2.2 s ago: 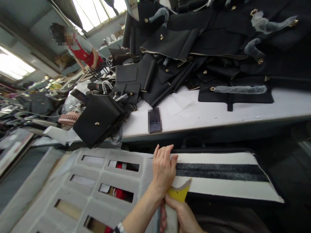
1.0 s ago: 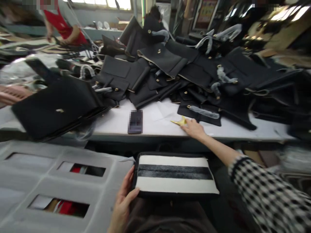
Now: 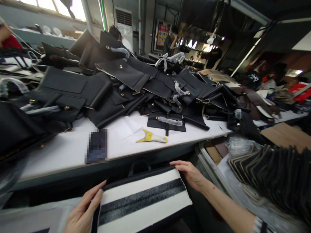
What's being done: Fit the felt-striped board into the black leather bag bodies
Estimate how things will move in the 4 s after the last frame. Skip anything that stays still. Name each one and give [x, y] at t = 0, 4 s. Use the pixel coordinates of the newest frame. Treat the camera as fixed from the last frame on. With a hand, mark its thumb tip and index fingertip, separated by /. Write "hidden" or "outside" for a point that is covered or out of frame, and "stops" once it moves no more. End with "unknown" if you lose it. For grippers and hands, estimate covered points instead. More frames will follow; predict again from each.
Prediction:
black leather bag body with white striped bottom: [143, 199] [153, 211]
left hand: [101, 191]/[104, 185] [112, 182]/[111, 165]
right hand: [177, 167]/[171, 165] [306, 164]/[287, 149]

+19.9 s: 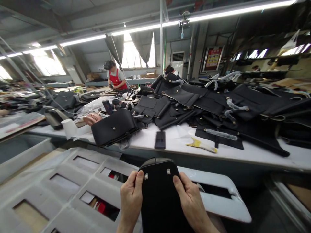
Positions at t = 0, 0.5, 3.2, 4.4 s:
black leather bag body with white striped bottom: [161, 193] [165, 191] [133, 230] [132, 208]
black base panel with metal studs: [162, 200] [166, 198] outside [133, 217]
left hand: [142, 173]/[140, 187] [145, 174]/[143, 188] outside/[109, 215] [118, 202]/[105, 204]
right hand: [175, 176]/[174, 187] [181, 169]/[184, 182] [154, 208]/[152, 193] [146, 196]/[150, 190]

